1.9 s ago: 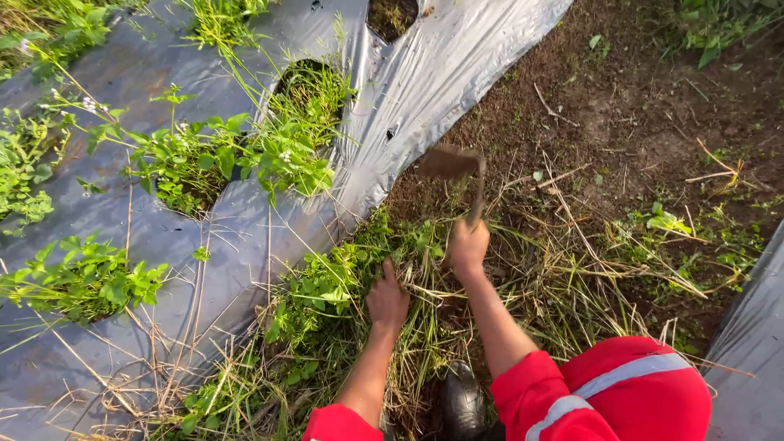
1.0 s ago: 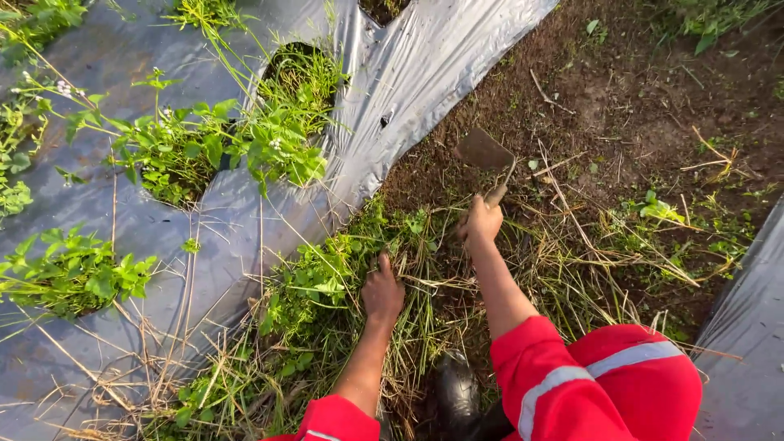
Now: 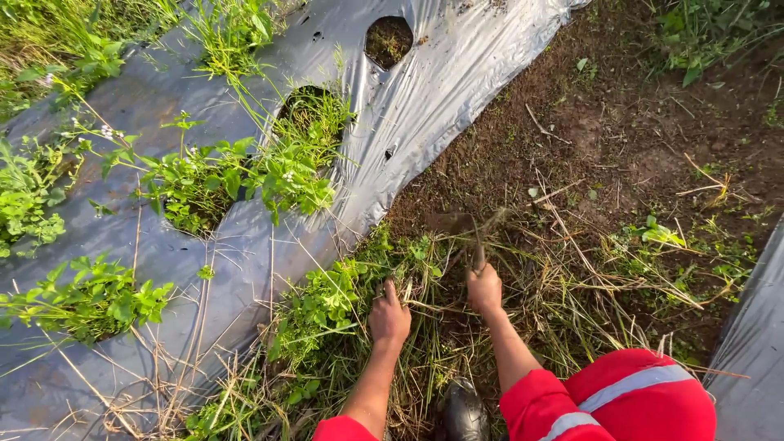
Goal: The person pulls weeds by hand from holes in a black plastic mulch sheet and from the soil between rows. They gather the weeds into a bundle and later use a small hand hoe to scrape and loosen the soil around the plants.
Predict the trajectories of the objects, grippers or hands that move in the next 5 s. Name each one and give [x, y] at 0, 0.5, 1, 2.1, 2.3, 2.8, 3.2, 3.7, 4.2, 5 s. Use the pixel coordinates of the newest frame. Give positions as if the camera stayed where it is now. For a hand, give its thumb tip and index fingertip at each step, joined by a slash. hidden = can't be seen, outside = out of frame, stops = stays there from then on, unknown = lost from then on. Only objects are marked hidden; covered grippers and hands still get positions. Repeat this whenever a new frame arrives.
small hand hoe: [466, 230] [501, 196] [469, 202] [427, 235] [452, 207] [435, 218] [407, 221] [399, 226] [413, 225] [450, 222]
left hand: [403, 305]/[387, 280] [404, 302]/[389, 276] [411, 297]/[390, 272] [400, 277]/[380, 251] [401, 287]/[382, 269] [391, 306]/[389, 297] [392, 293]/[381, 276] [394, 299]/[379, 277] [395, 298]/[384, 285] [408, 227]/[389, 218]
right hand: [468, 266]/[471, 270] [481, 242]/[480, 248] [468, 249]/[469, 254] [443, 276]/[444, 274] [445, 258]/[446, 263] [433, 267]/[435, 268] [422, 269]/[423, 263] [415, 271]/[418, 262] [427, 269]/[428, 270] [446, 269]/[446, 283]

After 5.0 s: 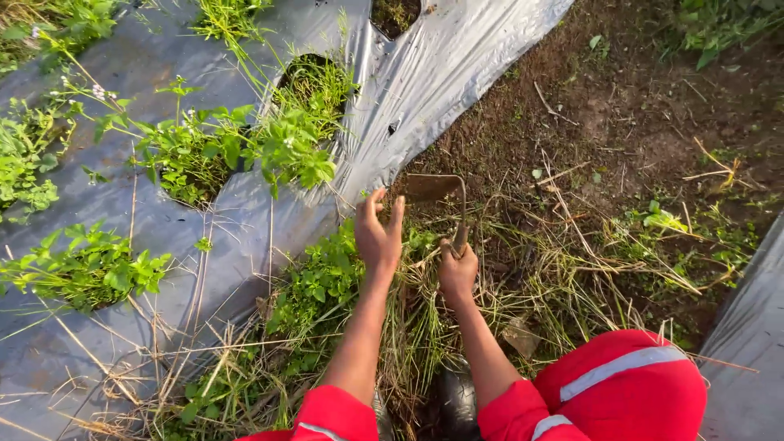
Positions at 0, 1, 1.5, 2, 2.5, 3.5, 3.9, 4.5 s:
small hand hoe: [446, 194] [418, 191] [422, 185] [414, 195] [400, 199] [400, 199] [400, 180] [418, 204]
left hand: [403, 198]/[384, 189] [375, 198]/[370, 199] [396, 221]/[391, 224] [390, 199]/[366, 190] [374, 204]/[370, 204] [398, 209]/[393, 215] [411, 253]/[412, 246] [405, 266]/[397, 285]
right hand: [442, 241]/[443, 254] [421, 245]/[425, 254] [423, 241]/[425, 250] [418, 252]/[423, 259] [407, 260]/[415, 267] [401, 265]/[409, 270] [405, 248]/[410, 256] [428, 232]/[429, 252]

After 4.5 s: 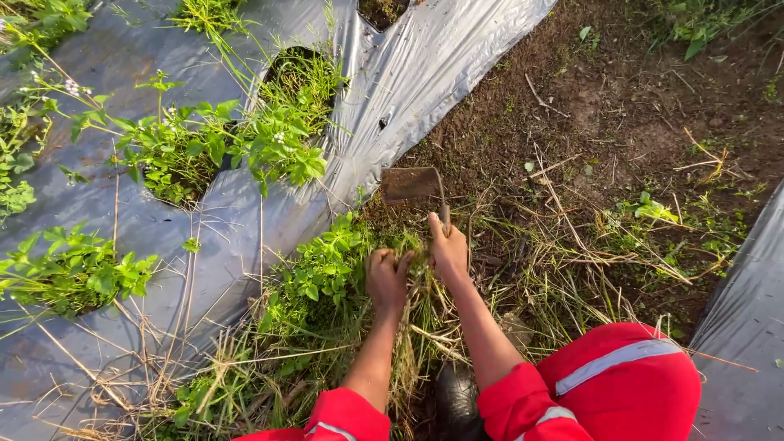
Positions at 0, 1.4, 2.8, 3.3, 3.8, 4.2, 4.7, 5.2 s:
small hand hoe: [425, 190] [494, 179] [478, 173] [434, 219] [430, 227] [530, 135] [462, 203] [414, 247]
left hand: [410, 252]/[402, 271] [398, 307]/[386, 285] [411, 308]/[409, 320] [411, 307]/[407, 317] [410, 299]/[408, 310] stops
right hand: [434, 217]/[435, 237] [499, 211]/[478, 229] [489, 209]/[473, 231] [451, 245]/[450, 267] [459, 248]/[455, 267] [514, 189]/[489, 207] [463, 236]/[462, 246] [435, 268]/[440, 272]

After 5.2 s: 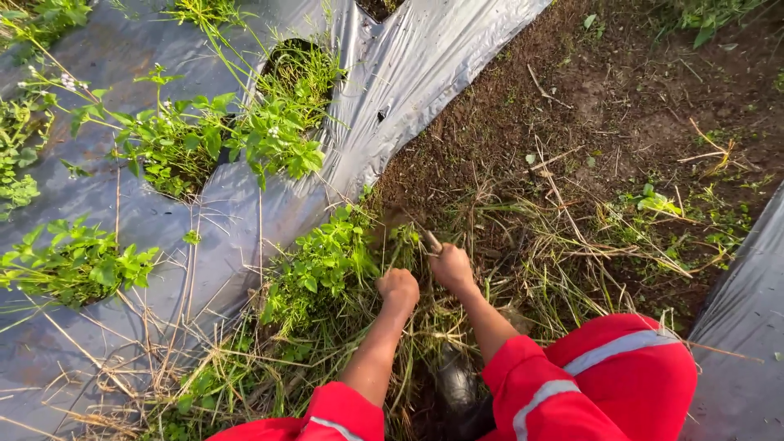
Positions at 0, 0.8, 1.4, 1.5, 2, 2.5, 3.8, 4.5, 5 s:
small hand hoe: [410, 228] [438, 173] [416, 193] [440, 160] [424, 203] [428, 208] [436, 173] [388, 179] [394, 206]
left hand: [403, 282]/[403, 290] [407, 287]/[403, 295] [404, 287]/[398, 293] [405, 285]/[400, 292] [404, 288]/[398, 291] [409, 289]/[402, 287] [396, 258]/[392, 242] [377, 269]/[368, 244] [378, 266]/[370, 252]
right hand: [432, 248]/[437, 252] [460, 208]/[456, 217] [447, 227]/[450, 231] [461, 201]/[458, 207] [448, 236]/[452, 238] [453, 234]/[455, 237] [444, 218]/[441, 221] [414, 226]/[413, 227] [420, 245]/[421, 249]

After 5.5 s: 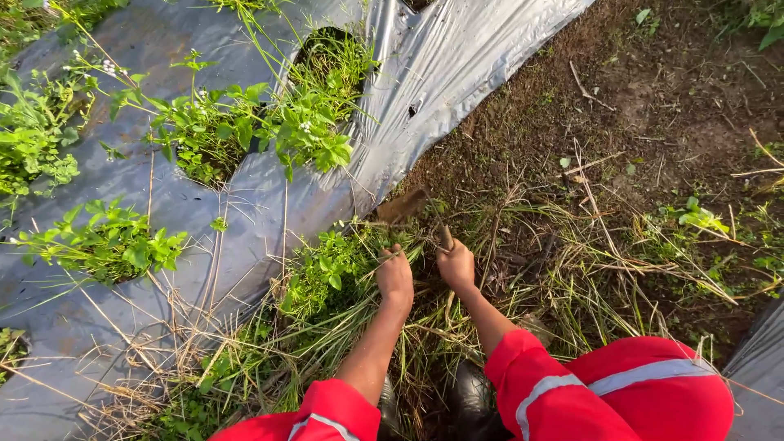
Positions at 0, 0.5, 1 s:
right hand: [441, 251]/[441, 251] [439, 241]/[442, 235] [449, 233]/[450, 231]

